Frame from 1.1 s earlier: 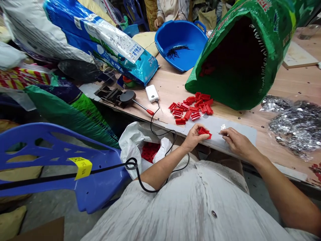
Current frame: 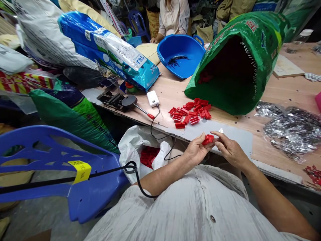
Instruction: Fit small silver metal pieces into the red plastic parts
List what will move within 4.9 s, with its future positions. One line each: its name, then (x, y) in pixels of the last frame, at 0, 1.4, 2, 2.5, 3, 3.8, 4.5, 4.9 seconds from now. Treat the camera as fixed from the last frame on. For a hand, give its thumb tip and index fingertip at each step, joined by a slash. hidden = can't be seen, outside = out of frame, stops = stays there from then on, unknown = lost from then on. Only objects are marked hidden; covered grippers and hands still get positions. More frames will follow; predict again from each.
red plastic part: (208, 139) (204, 139) (156, 142) (153, 153) hidden hidden hidden hidden
left hand: (205, 132)/(210, 135) (205, 139)/(201, 141) (159, 143)/(154, 145) unknown
right hand: (214, 143)/(210, 133) (210, 141)/(209, 147) (289, 143)/(288, 141) (274, 132)/(275, 124) (275, 136)/(278, 133) (271, 135)/(287, 133) (268, 136)/(275, 135) (270, 138)/(277, 136)

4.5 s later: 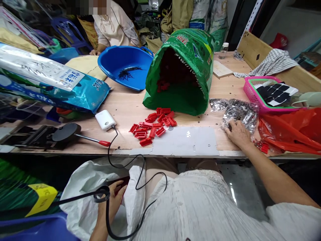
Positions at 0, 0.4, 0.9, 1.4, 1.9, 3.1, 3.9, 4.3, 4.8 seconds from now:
handful of small silver metal pieces: hidden hidden (229, 127) (233, 126) (209, 134) (205, 135) (209, 136) stops
left hand: (126, 185)/(124, 183) (125, 186)/(123, 184) (123, 187)/(122, 185) (123, 188)/(121, 186) (123, 188)/(121, 186) (200, 145)/(202, 136) (209, 145)/(209, 140) (207, 144)/(206, 145) (207, 141)/(207, 140)
right hand: (225, 127)/(229, 124) (226, 128)/(231, 125) (224, 128)/(227, 124) (228, 125)/(231, 123) (205, 133)/(206, 131) (211, 137)/(207, 135) (214, 139)/(211, 138) (217, 138)/(214, 136) (217, 141)/(214, 140)

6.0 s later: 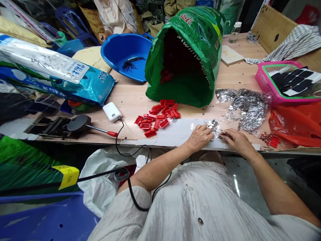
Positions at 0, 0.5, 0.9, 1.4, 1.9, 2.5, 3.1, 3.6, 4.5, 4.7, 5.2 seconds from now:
handful of small silver metal pieces: (214, 128) (212, 130) (209, 129) (209, 129) (210, 129) (211, 130) (211, 130) (209, 131) (209, 130) (208, 130) (206, 131)
left hand: (212, 137)/(210, 137) (201, 135)/(203, 135) (203, 137)/(205, 135) (203, 137)/(203, 138) (201, 135)/(202, 135) (201, 133)/(204, 132) (201, 134)/(205, 132) (204, 133)/(204, 133) (203, 129)/(203, 128) (202, 128)/(203, 128) (200, 127)/(202, 128)
right hand: (223, 136)/(220, 135) (223, 135)/(220, 135) (213, 134)/(209, 133) (212, 135)/(211, 134) (217, 133)/(213, 130) (264, 134)/(263, 130) (221, 132)/(218, 130) (214, 131)/(211, 129) (215, 130)/(213, 130) (214, 131)/(212, 131) (209, 127)/(209, 128)

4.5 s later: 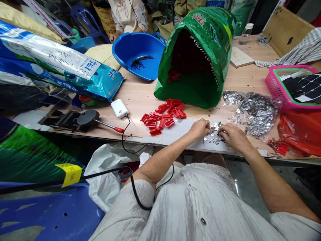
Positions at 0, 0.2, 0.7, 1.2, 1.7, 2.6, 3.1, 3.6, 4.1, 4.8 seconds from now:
right hand: (221, 132)/(219, 132) (220, 133)/(217, 133) (215, 129)/(214, 130) (224, 130)/(223, 132) (218, 129)/(216, 129) (211, 134)/(208, 132) (211, 134)/(208, 133) (210, 134)/(209, 135) (211, 135)/(210, 134) (212, 134)/(212, 135)

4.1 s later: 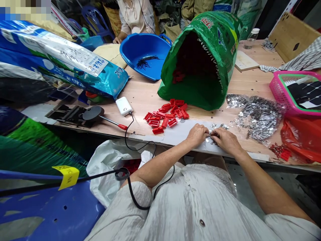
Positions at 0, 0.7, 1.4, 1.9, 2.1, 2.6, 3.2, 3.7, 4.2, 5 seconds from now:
small silver metal piece: hidden hidden (213, 131) (213, 133) (213, 132) (214, 133) (215, 131) (236, 133) (286, 138) hidden
left hand: (207, 134)/(208, 135) (208, 134)/(209, 135) (208, 133)/(211, 133) (211, 134)/(211, 133) (212, 134)/(211, 132) (211, 136)/(213, 135) (215, 131)/(214, 134) (216, 134)/(210, 136) (210, 136)/(208, 136) (214, 134)/(215, 134)
right hand: (213, 136)/(212, 136) (214, 136)/(214, 136) (216, 132)/(213, 131) (213, 134)/(216, 135) (215, 132)/(218, 133) (216, 133)/(218, 133) (221, 134)/(218, 134) (241, 135)/(236, 133) (296, 148)/(289, 147) (222, 135)/(218, 132)

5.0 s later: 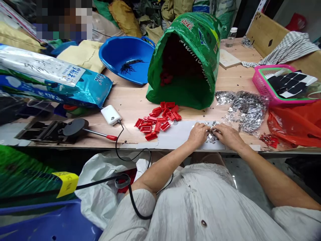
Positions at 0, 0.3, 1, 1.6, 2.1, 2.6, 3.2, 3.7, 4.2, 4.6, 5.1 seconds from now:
left hand: (208, 132)/(209, 132) (206, 131)/(208, 131) (203, 126)/(207, 125) (204, 125)/(207, 123) (206, 128)/(207, 130) (206, 128)/(208, 128) (210, 136)/(212, 135) (209, 137)/(211, 137) (208, 143)/(209, 143) (201, 139)/(202, 138) (190, 132)/(191, 129)
right hand: (215, 132)/(211, 130) (216, 132)/(214, 132) (215, 129)/(213, 128) (213, 130)/(212, 130) (215, 130)/(214, 130) (213, 132)/(210, 132) (215, 135)/(213, 135) (216, 137)/(214, 136) (215, 144)/(212, 143) (226, 136)/(225, 134) (222, 135)/(220, 133)

